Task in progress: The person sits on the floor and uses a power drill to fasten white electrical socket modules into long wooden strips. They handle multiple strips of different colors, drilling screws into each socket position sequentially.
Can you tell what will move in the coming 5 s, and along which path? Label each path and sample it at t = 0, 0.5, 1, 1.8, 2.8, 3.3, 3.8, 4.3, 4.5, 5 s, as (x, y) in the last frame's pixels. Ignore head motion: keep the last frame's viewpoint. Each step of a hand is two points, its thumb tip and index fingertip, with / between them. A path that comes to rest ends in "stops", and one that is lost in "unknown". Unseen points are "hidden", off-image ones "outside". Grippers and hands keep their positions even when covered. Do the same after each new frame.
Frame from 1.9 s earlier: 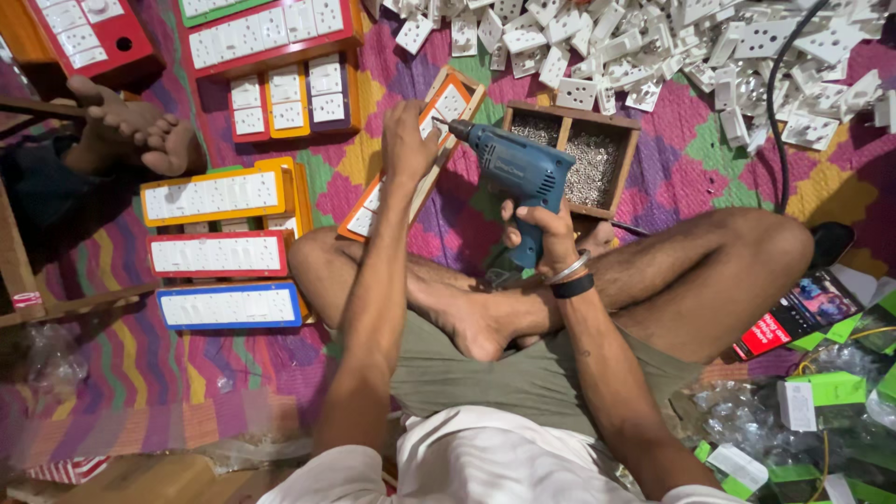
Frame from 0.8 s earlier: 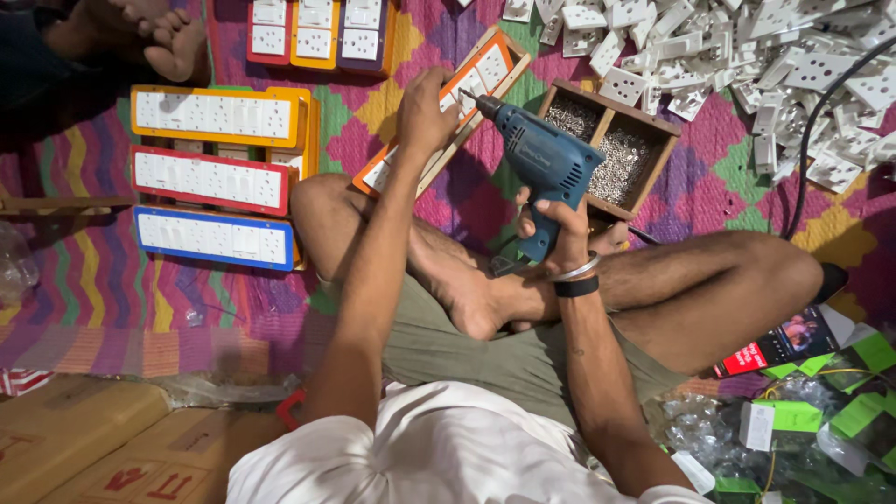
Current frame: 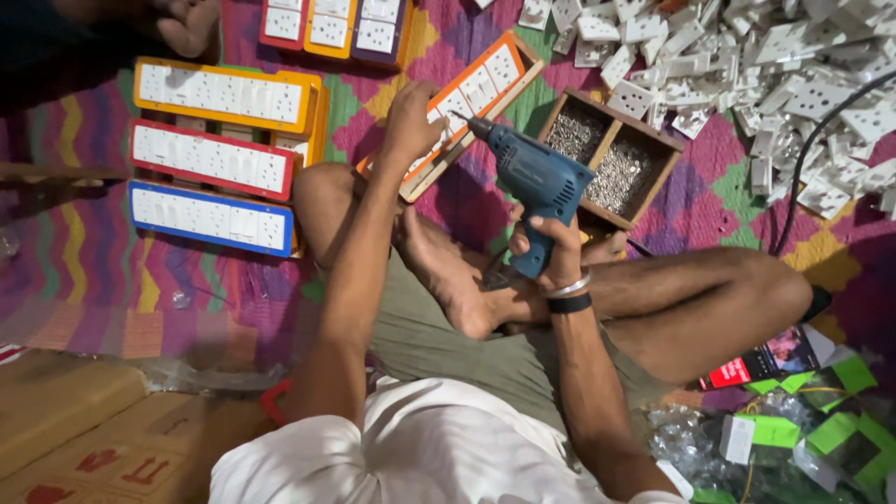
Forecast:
blue power drill: (538, 176) (535, 175) (533, 173) (513, 186) (512, 198) (496, 203) (496, 203) (489, 208) stops
orange-framed wooden socket strip: (451, 115) (450, 119) (450, 120) (455, 120) (452, 122) (447, 132) stops
left hand: (444, 119)/(437, 97) (443, 123)/(440, 103) (444, 128)/(440, 102) (432, 136)/(426, 116) (420, 157)/(413, 130) (416, 161)/(408, 138) (419, 164)/(410, 141) (407, 172)/(397, 146) (408, 170)/(398, 152) (410, 171)/(398, 157)
right hand: (537, 223)/(526, 195) (533, 218)/(524, 192) (532, 221)/(522, 189) (510, 234)/(510, 189) (510, 247)/(509, 205) (498, 255)/(496, 210) (496, 253)/(492, 214) (491, 261)/(482, 217) stops

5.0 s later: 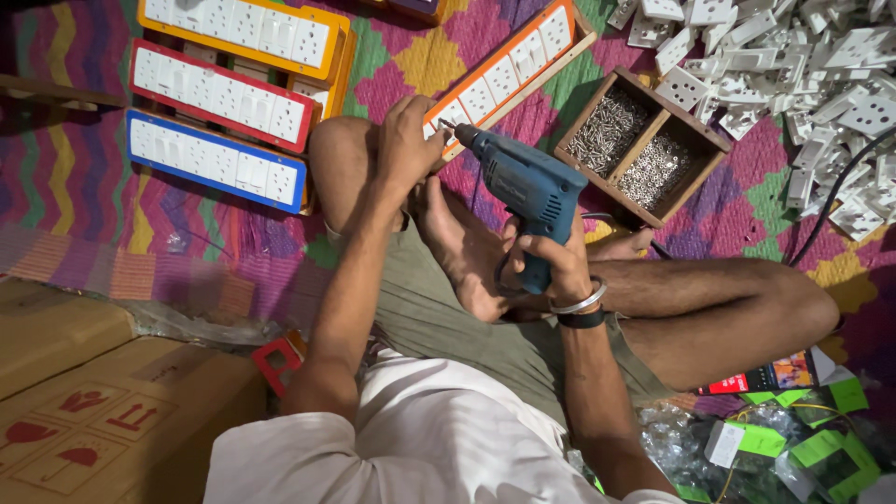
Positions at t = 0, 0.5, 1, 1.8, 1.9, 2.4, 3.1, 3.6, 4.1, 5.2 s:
blue power drill: (529, 182) (523, 182) (522, 191) (510, 195) (508, 196) (508, 198) (538, 189) (536, 187) (623, 183) (649, 170)
orange-framed wooden socket strip: (490, 88) (489, 87) (488, 90) (490, 92) (489, 93) (493, 94) (494, 92) (497, 91) (512, 80) (471, 11)
left hand: (442, 127)/(432, 109) (441, 134)/(433, 110) (433, 131)/(426, 114) (427, 147)/(414, 125) (427, 147)/(415, 124) (432, 151)/(419, 128) (443, 140)/(434, 116) (449, 139)/(438, 110) (444, 94)/(438, 99) (447, 97)/(398, 23)
right hand: (526, 240)/(520, 193) (512, 238)/(524, 186) (519, 251)/(526, 191) (508, 257)/(518, 187) (507, 258)/(526, 178) (502, 255)/(519, 185) (534, 245)/(522, 206) (529, 244)/(530, 201) (609, 234)/(610, 193) (643, 217)/(629, 188)

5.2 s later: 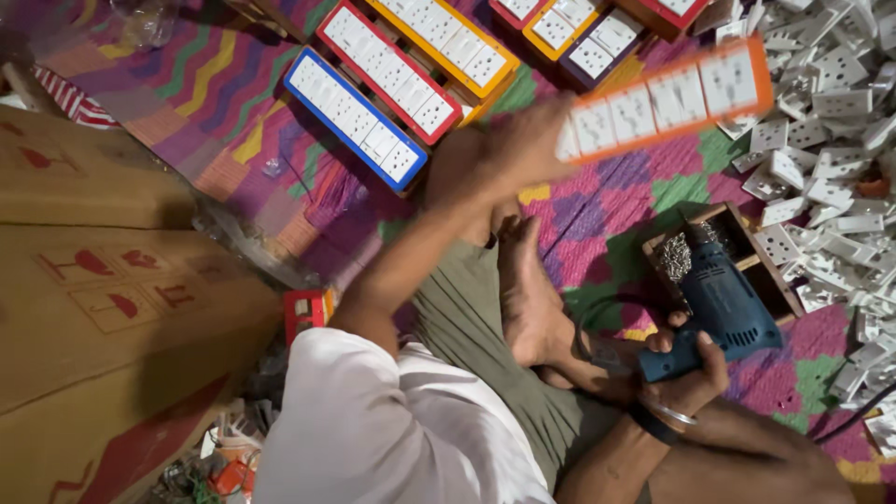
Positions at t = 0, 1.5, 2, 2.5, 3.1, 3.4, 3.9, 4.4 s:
blue power drill: (720, 301) (712, 308) (749, 309) (743, 315) (734, 315) (736, 309) (764, 301) (767, 284)
orange-framed wooden socket strip: (637, 115) (360, 24) stops
red-framed wooden socket strip: (664, 11) (664, 11) (686, 39) (702, 60) (631, 160) (660, 139) (656, 159) (654, 165)
right hand: (702, 338)/(693, 309) (684, 337)/(693, 311) (719, 334)/(732, 309) (720, 337)/(726, 311) (711, 340)/(709, 316) (715, 336)/(715, 315) (718, 325)/(754, 303) (723, 311)/(746, 287)

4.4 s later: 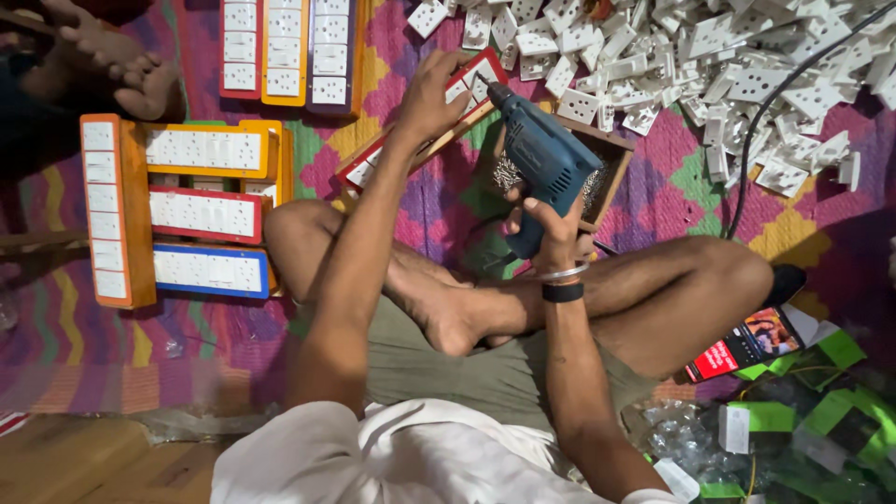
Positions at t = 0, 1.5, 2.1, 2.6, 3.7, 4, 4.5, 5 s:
blue power drill: (545, 157) (524, 164) (503, 175) (508, 173) (498, 180) (488, 186) (489, 182) (462, 197)
left hand: (469, 95)/(468, 60) (460, 100)/(455, 71) (443, 106)/(436, 85) (443, 110)/(437, 87) (438, 124)/(432, 91) (430, 127)/(423, 105) (430, 126)/(420, 105) (408, 145)/(398, 116)
right hand: (529, 203)/(539, 168) (508, 213)/(516, 178) (490, 224)/(505, 186) (494, 222)/(506, 183) (485, 229)/(497, 190) (479, 235)/(491, 197) (477, 232)/(489, 193) (465, 249)/(485, 170)

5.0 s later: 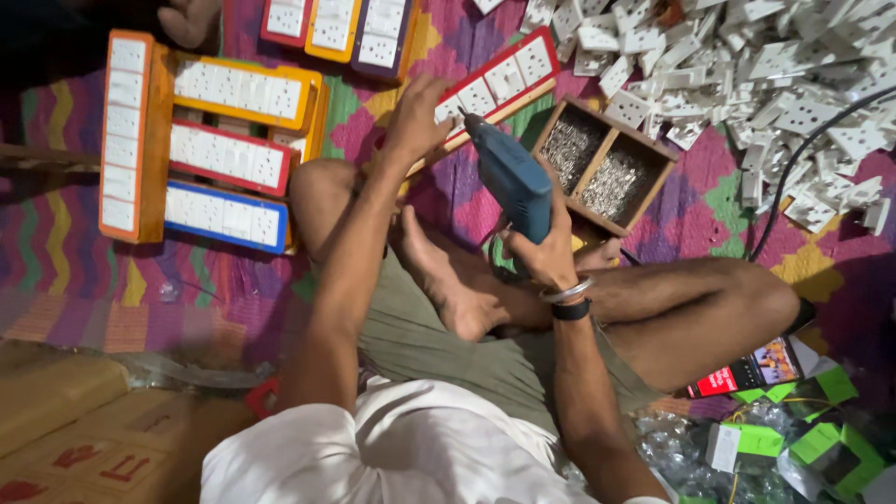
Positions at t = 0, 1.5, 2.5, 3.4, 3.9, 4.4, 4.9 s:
blue power drill: (512, 179) (475, 189) (463, 195) (446, 205) (438, 210) (564, 189) (627, 188)
red-framed wooden socket strip: (468, 105) (486, 111) (489, 111) (491, 111) (484, 119) (481, 109) (479, 99)
left hand: (453, 115)/(450, 83) (440, 137)/(431, 116) (422, 137)/(422, 122) (415, 154)/(408, 139) (407, 146)/(407, 139) (429, 145)/(418, 114) (545, 46)/(560, 2)
right hand: (506, 233)/(541, 156) (483, 246)/(499, 170) (473, 251)/(485, 175) (460, 264)/(465, 183) (450, 260)/(453, 183) (546, 243)/(558, 207) (606, 228)/(613, 198)

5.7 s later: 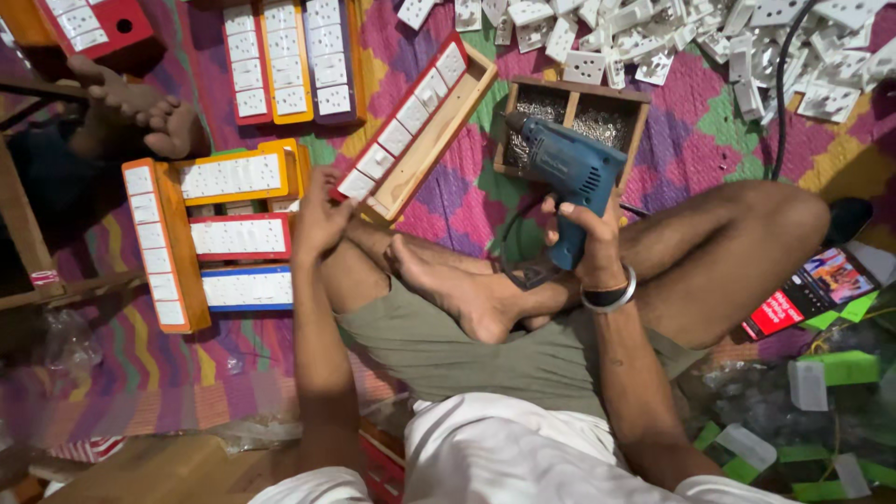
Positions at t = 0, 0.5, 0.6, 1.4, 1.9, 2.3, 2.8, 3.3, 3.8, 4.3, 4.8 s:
blue power drill: (573, 167) (554, 133) (558, 130) (534, 139) (534, 144) (519, 150) (515, 166) (511, 165) (494, 176) (488, 179) (477, 195)
left hand: (358, 194)/(340, 169) (432, 89)/(423, 65) (436, 82)/(431, 58) (446, 94)/(440, 66) (444, 105)/(438, 68) (437, 105)/(428, 83) (427, 125)/(418, 91) (431, 126)/(419, 102) (414, 141)/(401, 120) (414, 142)/(405, 123) (402, 161)/(392, 143)
right hand: (566, 205)/(562, 170) (550, 186)/(555, 143) (551, 184)/(550, 139) (530, 185)/(535, 145) (527, 191)/(526, 155) (516, 198)/(515, 158) (511, 211)/(506, 173) (506, 212)/(504, 179) (498, 227)/(497, 184) (488, 228)/(494, 180) (484, 243)/(486, 186)

